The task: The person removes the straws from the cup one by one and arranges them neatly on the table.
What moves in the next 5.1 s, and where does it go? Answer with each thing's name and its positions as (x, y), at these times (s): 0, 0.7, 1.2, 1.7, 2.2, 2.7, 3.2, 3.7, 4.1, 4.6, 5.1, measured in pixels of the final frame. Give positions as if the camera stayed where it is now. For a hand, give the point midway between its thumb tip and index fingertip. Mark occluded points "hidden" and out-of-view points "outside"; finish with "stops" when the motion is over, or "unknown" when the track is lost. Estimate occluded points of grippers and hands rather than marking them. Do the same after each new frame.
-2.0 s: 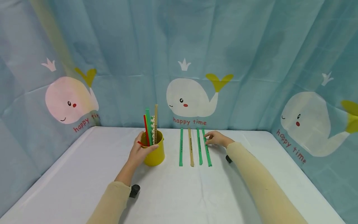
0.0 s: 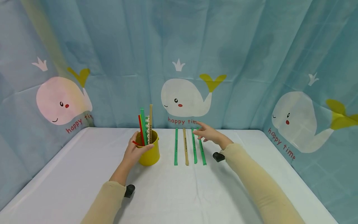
brown paper-wrapped straw: (150, 129) (150, 129) (150, 129) (151, 129) (151, 127) (161, 116) (177, 113) (193, 124) (203, 132) (208, 139) (209, 146)
right hand: (191, 127) (163, 122) (153, 124) (146, 126) (147, 124) (158, 113) (175, 107) (189, 120) (199, 125) (204, 131) (203, 139)

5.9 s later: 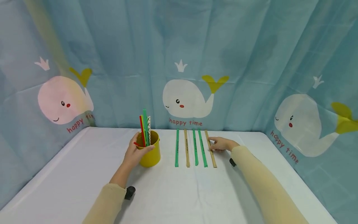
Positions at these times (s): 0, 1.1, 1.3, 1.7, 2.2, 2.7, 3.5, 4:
right hand: (205, 144) (205, 145) (205, 145) (205, 145) (206, 144) (202, 140) (173, 127) (152, 128)

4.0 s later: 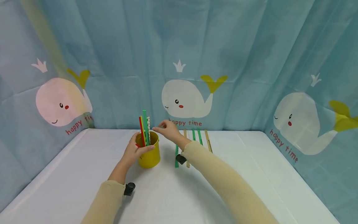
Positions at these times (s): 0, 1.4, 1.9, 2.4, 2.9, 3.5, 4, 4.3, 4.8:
green paper-wrapped straw: (146, 133) (153, 132) (161, 127) (174, 118) (197, 113) (208, 126) (217, 132) (219, 136) (217, 144)
right hand: (151, 129) (147, 132) (154, 128) (170, 116) (191, 107) (206, 116) (210, 126) (213, 131) (210, 139)

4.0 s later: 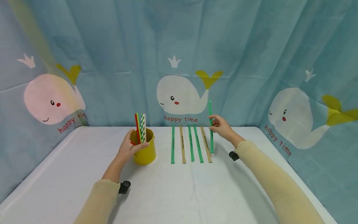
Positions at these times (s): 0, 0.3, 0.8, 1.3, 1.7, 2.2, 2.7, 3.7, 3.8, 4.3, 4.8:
green paper-wrapped straw: (211, 128) (214, 132) (212, 140) (211, 143) (212, 145) (214, 145) (210, 138) stops
right hand: (206, 122) (209, 127) (206, 135) (206, 138) (206, 141) (207, 141) (207, 138) (179, 125) (174, 125) (149, 123) (138, 122)

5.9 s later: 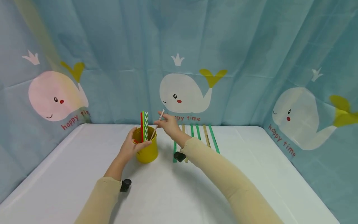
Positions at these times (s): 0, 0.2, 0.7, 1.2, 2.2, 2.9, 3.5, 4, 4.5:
white straw with red dots: (157, 126) (159, 125) (177, 117) (188, 132) (184, 163) (180, 183) (173, 191) (170, 191) (173, 194)
right hand: (152, 117) (155, 116) (176, 106) (183, 120) (176, 154) (172, 175) (168, 176) (161, 181) (166, 183)

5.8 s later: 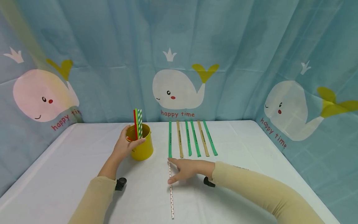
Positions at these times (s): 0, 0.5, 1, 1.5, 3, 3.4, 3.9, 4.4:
green and white striped straw: (141, 127) (141, 127) (141, 127) (141, 127) (152, 119) (158, 117) (175, 115) (185, 131)
right hand: (164, 171) (154, 136) (139, 119) (138, 118) (149, 109) (159, 102) (176, 97) (180, 114)

